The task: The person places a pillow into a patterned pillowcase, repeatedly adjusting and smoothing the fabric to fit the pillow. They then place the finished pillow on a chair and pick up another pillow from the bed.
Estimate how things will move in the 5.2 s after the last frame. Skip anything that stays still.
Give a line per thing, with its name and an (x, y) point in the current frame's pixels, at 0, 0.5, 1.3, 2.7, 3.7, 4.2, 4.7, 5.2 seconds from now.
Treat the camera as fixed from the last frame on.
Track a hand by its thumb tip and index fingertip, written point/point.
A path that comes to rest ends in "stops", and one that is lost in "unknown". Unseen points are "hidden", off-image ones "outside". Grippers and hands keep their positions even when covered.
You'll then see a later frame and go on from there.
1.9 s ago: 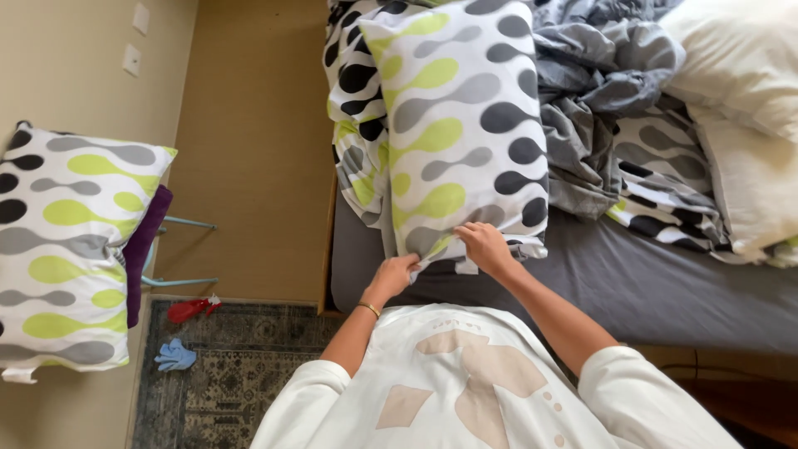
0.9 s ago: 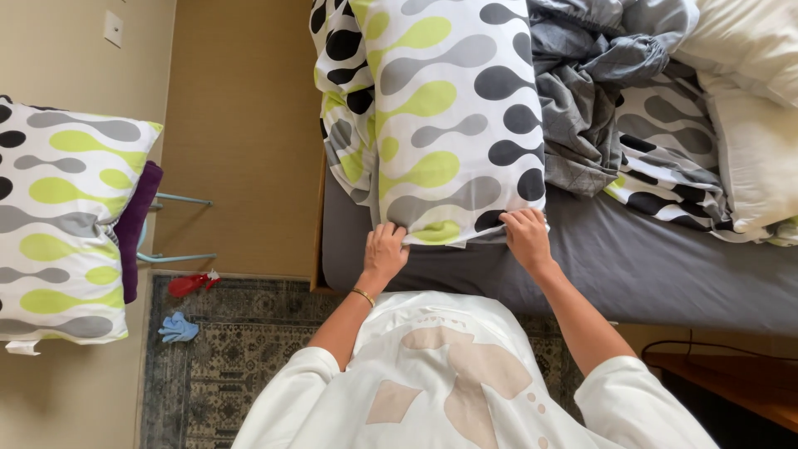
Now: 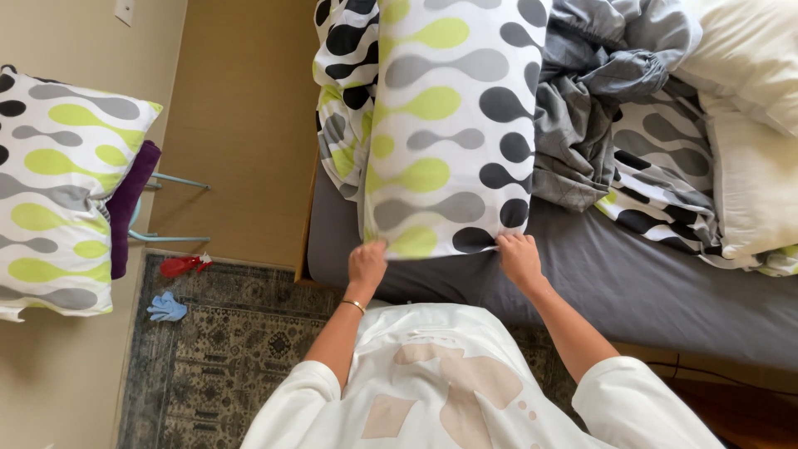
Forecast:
pillow in green, grey and black patterned case: (454, 122) (439, 110) (453, 104) (453, 104) (453, 104) (463, 113) (464, 115) (456, 114)
left hand: (378, 249)/(382, 254) (371, 263)/(371, 261) (433, 26)/(421, 5) (390, 89)/(373, 81) (387, 253)/(375, 212) (369, 248)/(373, 244) (374, 251)/(372, 235) (377, 252)/(366, 238)
right hand: (500, 248)/(497, 243) (500, 234)/(496, 234) (437, 45)/(445, 20) (449, 83)/(457, 62) (531, 245)/(537, 206) (529, 241)/(529, 241) (524, 264)/(522, 263) (525, 183)/(545, 172)

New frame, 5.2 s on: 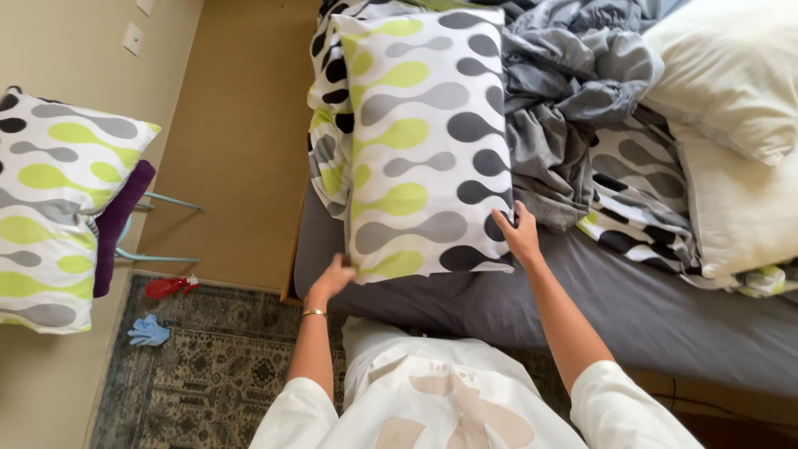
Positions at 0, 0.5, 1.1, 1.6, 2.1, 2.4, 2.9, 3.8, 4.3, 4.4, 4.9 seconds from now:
pillow in green, grey and black patterned case: (429, 145) (406, 125) (451, 125) (448, 131) (443, 140) (457, 156) (419, 119) (410, 127) (418, 133) (420, 130) (428, 141)
left hand: (352, 273)/(344, 259) (321, 155)/(325, 155) (462, 251)/(464, 215) (437, 246)/(436, 242) (426, 244)/(429, 247) (463, 293)/(467, 302) (468, 248)/(474, 248) (418, 226)/(419, 228) (424, 238)/(421, 246) (404, 249)/(409, 248) (409, 264)/(410, 264)
right hand: (491, 209)/(513, 201) (459, 147)/(471, 141) (495, 265)/(515, 211) (490, 267)/(480, 259) (485, 289)/(486, 290) (481, 241)/(521, 191) (455, 136)/(465, 129) (463, 255)/(456, 256) (451, 268)/(441, 267) (455, 251)/(445, 252) (446, 277)/(442, 280)

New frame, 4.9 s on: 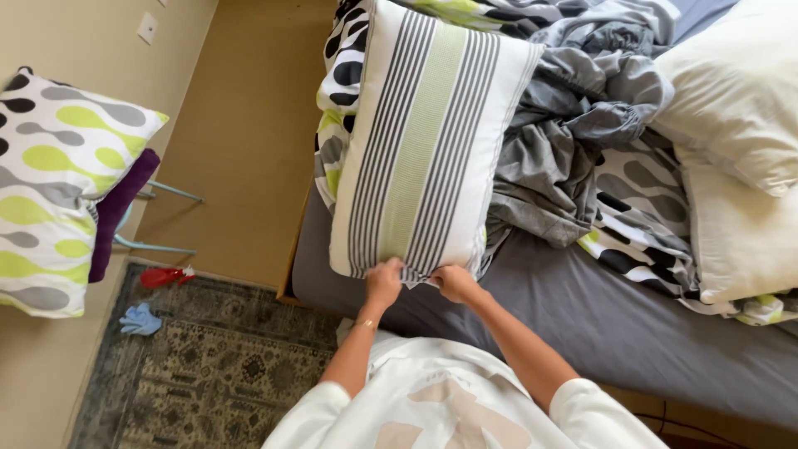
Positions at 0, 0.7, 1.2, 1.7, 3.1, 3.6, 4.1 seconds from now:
pillow in green, grey and black patterned case: (424, 145) (412, 135) (407, 135) (399, 134) (402, 140) (406, 145) (400, 86)
left hand: (400, 266)/(402, 266) (352, 248)/(360, 240) (349, 250)/(363, 248) (357, 256)/(345, 269) (400, 180)/(399, 161) (351, 209)/(342, 219) (412, 131)/(403, 139)
right hand: (437, 281)/(433, 284) (420, 254)/(404, 241) (399, 259)/(397, 266) (397, 273)/(395, 277) (407, 177)/(420, 154) (440, 213)/(471, 192) (451, 171)/(462, 168)

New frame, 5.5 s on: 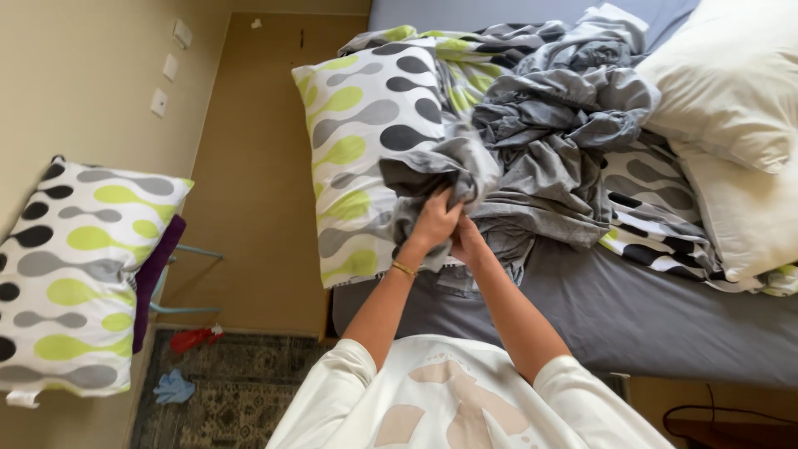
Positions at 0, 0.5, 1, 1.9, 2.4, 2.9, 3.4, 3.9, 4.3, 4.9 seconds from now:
pillow in green, grey and black patterned case: (368, 160) (367, 168) (379, 159) (385, 169) (378, 161) (377, 152) (371, 153) (378, 214) (372, 231) (287, 296)
light grey pillowcase: (443, 181) (611, 161) (604, 176) stops
left hand: (464, 203)/(462, 194) (421, 204)/(421, 198) (371, 264)/(372, 255) (385, 290)/(388, 294) (377, 210)/(373, 203) (348, 202)/(322, 191) (321, 157)/(321, 176) (316, 198)/(322, 219) (311, 218)/(313, 230) (217, 315)/(229, 318)
right hand: (452, 210)/(445, 207) (523, 178)/(544, 176) (421, 253)/(420, 241) (437, 294)/(435, 298) (392, 198)/(393, 194) (412, 190)/(433, 170) (405, 135)/(430, 145) (420, 184)/(443, 195) (411, 199)/(433, 207) (322, 246)/(346, 247)

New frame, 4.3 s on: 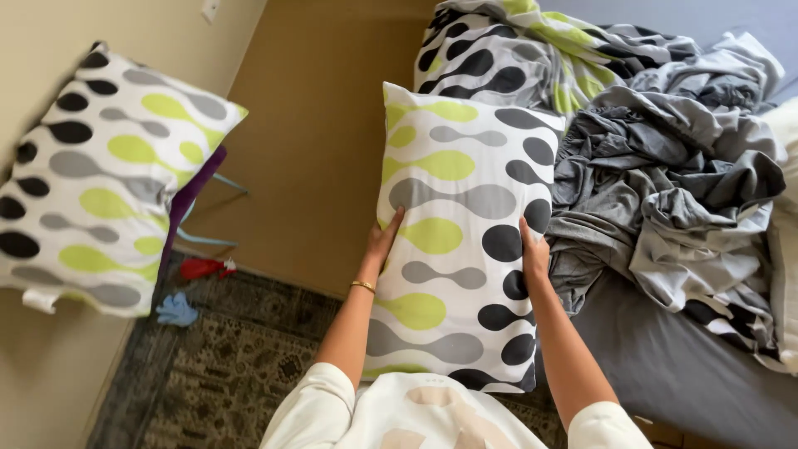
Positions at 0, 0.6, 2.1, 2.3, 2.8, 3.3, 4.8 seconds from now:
pillow in green, grey and black patterned case: (461, 237) (372, 268) (130, 221) (133, 217) (141, 185) (138, 192) (128, 131)
left hand: (406, 206)/(392, 215) (284, 283)/(287, 286) outside outside outside outside (159, 236)/(165, 216)
right hand: (516, 216)/(524, 227) (410, 240)/(422, 243) (74, 204)/(104, 214) (89, 194)/(114, 209) (98, 187)/(123, 204) (100, 185)/(126, 204) (164, 254)/(187, 249)

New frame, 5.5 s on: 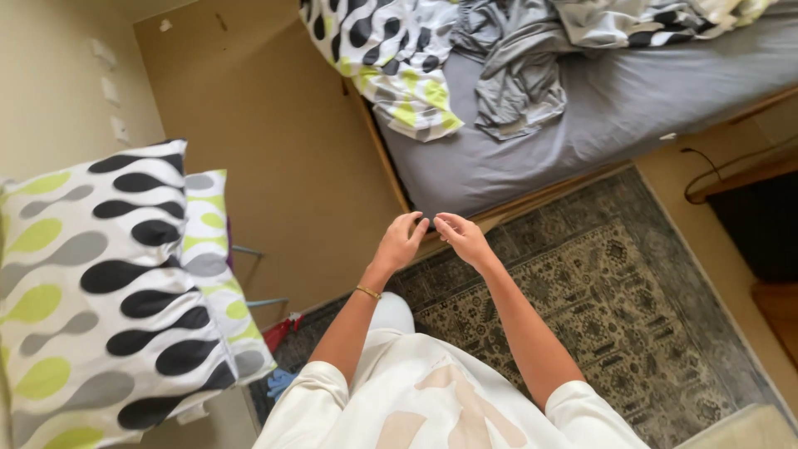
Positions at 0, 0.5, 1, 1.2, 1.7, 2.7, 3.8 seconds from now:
left hand: (425, 221)/(421, 215) (463, 152)/(457, 157) (528, 88)/(517, 99) (557, 71)/(544, 82) (617, 28)/(607, 38) outside (589, 15)/(574, 20)
right hand: (437, 223)/(437, 217) (475, 164)/(472, 163) (531, 107)/(528, 108) (553, 89)/(547, 90) (605, 46)/(597, 50) outside outside

